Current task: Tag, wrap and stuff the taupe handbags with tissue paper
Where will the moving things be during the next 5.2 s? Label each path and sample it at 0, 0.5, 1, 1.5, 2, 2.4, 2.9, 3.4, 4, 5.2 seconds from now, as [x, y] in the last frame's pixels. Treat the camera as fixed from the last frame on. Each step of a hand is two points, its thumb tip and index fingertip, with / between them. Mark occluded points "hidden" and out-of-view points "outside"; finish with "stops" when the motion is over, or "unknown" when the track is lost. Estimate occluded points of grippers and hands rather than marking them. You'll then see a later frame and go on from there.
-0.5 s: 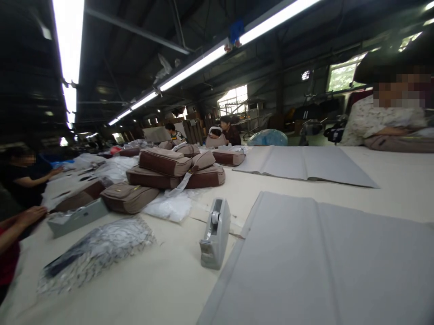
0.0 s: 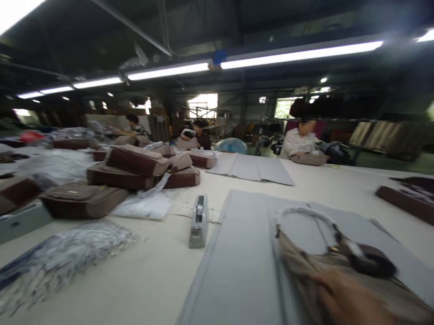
taupe handbag with brown trim: [353, 289] outside outside outside outside outside outside stops
coiled dark brown strap: [372, 262] [252, 269] [201, 305] [205, 292] hidden hidden hidden hidden hidden hidden
large grey tissue paper sheet: [278, 253] [278, 253] [278, 253] [278, 253] [278, 253] [278, 253] [278, 253] outside outside [263, 306]
right hand: [299, 295]/[290, 295] [257, 289]/[251, 262] outside/[195, 324] [202, 309]/[198, 308] [149, 308]/[144, 304] outside outside outside outside outside

